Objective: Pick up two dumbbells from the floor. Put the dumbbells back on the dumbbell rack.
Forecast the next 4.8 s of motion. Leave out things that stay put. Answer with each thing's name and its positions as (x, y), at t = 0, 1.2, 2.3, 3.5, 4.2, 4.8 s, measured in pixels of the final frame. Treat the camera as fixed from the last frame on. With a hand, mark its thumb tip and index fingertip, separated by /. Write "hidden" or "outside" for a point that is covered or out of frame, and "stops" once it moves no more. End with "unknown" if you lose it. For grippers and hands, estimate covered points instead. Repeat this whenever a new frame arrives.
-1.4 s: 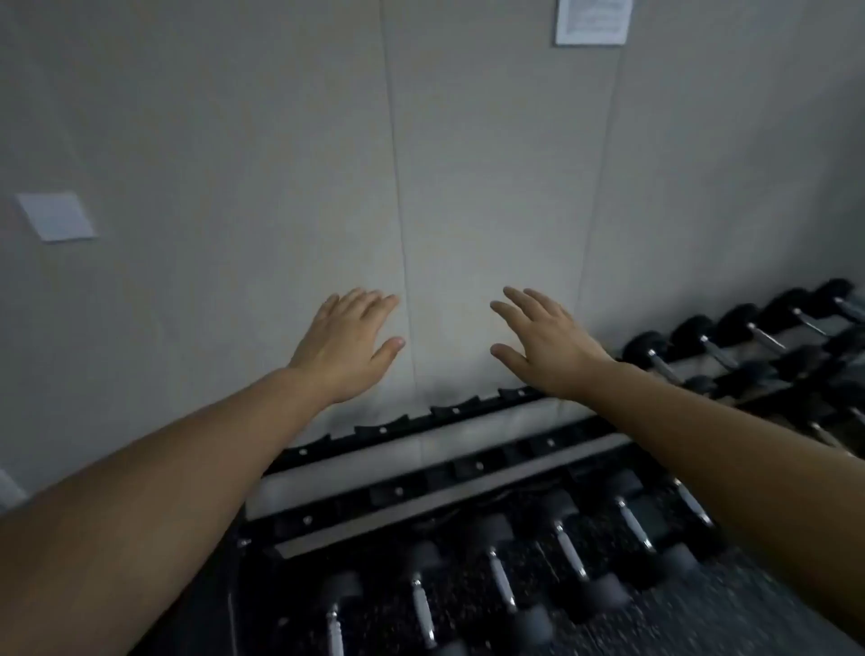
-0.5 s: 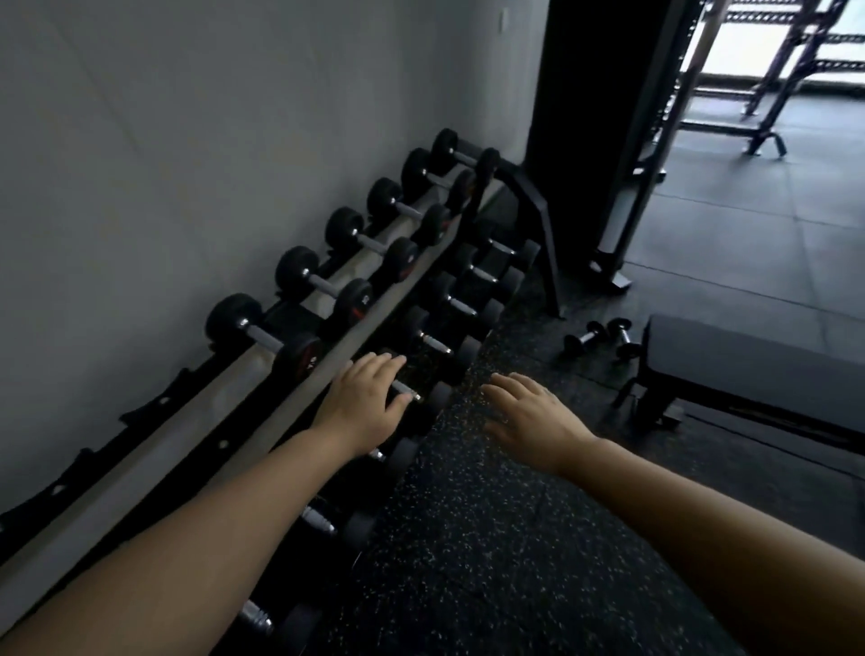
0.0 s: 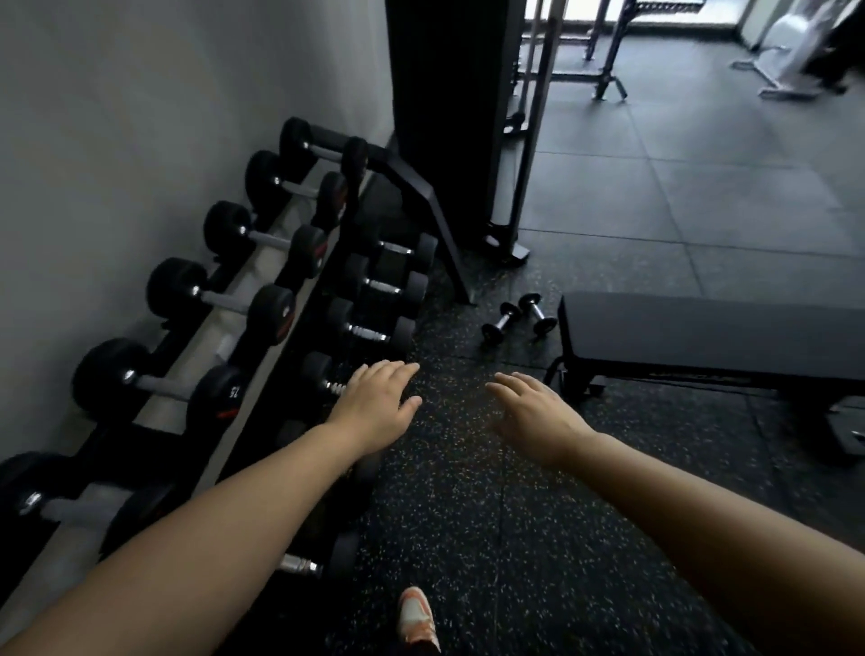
small black dumbbell with chrome handle: (501, 322) (501, 322) (503, 326) (502, 255) (469, 206) (490, 424)
small black dumbbell with chrome handle: (538, 314) (538, 314) (535, 312) (545, 243) (498, 179) (472, 315)
left hand: (418, 395)/(414, 361) (502, 231)/(496, 229) (509, 317)/(503, 324) (502, 239)/(500, 251) (451, 185)/(458, 196) (446, 418)/(468, 418)
right hand: (491, 420)/(488, 379) (543, 240)/(548, 239) (530, 307)/(535, 310) (537, 231)/(541, 240) (481, 170)/(488, 179) (444, 320)/(451, 329)

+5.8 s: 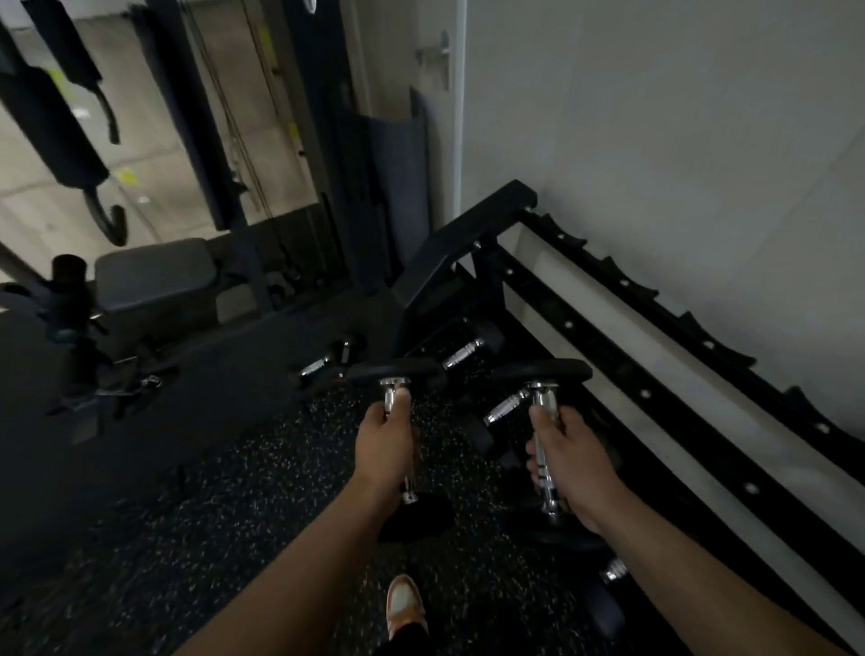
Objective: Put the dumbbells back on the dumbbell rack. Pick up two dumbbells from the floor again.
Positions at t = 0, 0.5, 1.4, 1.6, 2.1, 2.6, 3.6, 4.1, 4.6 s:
small black dumbbell with chrome handle: (403, 446) (443, 262) (537, 240) stops
small black dumbbell with chrome handle: (547, 449) (531, 295) (603, 286) (601, 295) (601, 300) (602, 289) stops
left hand: (401, 389)/(407, 419) (456, 226)/(454, 247) (557, 224)/(554, 232) (560, 226)/(550, 243) (560, 225)/(550, 241) (540, 206)/(539, 219) (251, 274)/(248, 277) (278, 314)/(280, 317) (320, 352)/(317, 351)
right hand: (532, 405)/(530, 422) (531, 263)/(528, 279) (616, 258)/(610, 278) (615, 266)/(609, 287) (613, 272)/(615, 294) (585, 248)/(604, 261) (317, 251)/(336, 252) (314, 316)/(328, 318) (335, 345)/(342, 347)

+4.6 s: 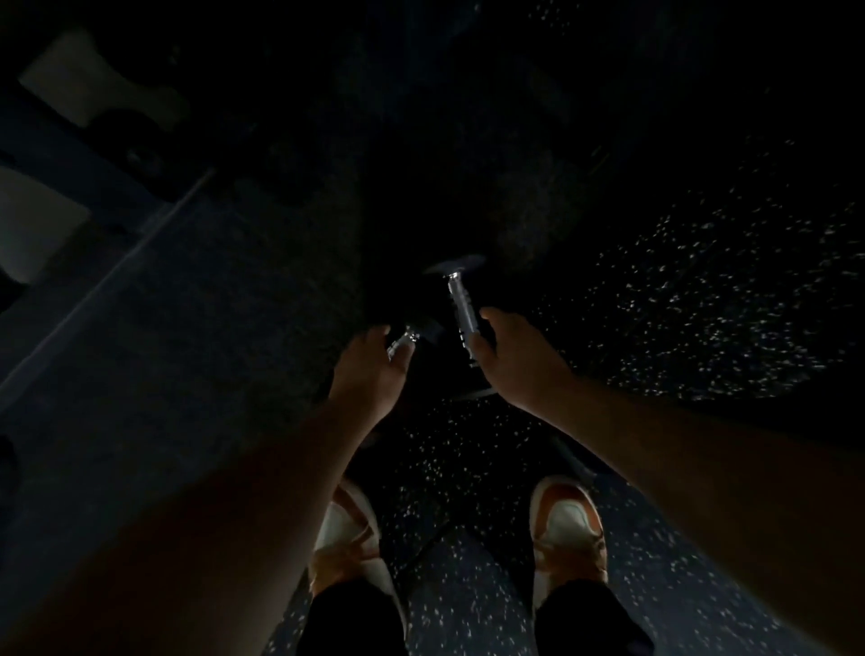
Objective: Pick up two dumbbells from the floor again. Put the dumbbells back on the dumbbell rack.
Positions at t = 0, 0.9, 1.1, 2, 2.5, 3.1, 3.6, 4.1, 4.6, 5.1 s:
thicker black dumbbell with chrome handle: (389, 356) (344, 369) (341, 367) (354, 499) hidden hidden hidden hidden hidden hidden
thicker black dumbbell with chrome handle: (465, 319) (441, 329) (422, 335) (596, 473) hidden hidden hidden hidden hidden hidden
left hand: (407, 345)/(384, 330) (357, 325)/(345, 330) (356, 322)/(346, 337) (390, 399)/(384, 461) unknown
right hand: (470, 334)/(480, 320) (412, 307)/(428, 310) (395, 317)/(412, 316) (537, 403)/(565, 414) unknown

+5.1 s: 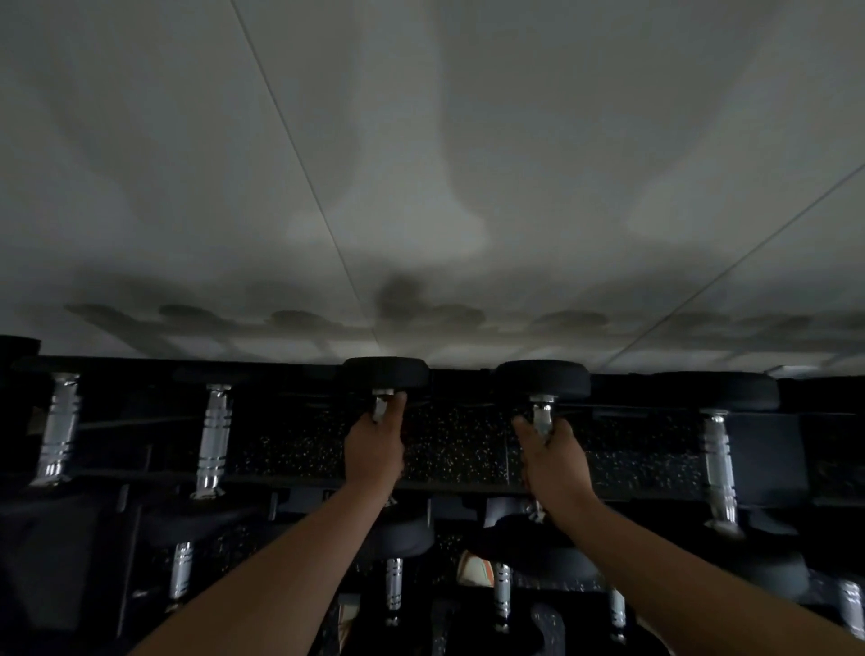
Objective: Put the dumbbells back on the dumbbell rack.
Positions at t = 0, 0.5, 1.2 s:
left hand: (402, 392)/(397, 430) (395, 396)/(388, 421) (391, 426)/(384, 441)
right hand: (518, 417)/(529, 434) (515, 415)/(530, 429) (501, 427)/(541, 412)

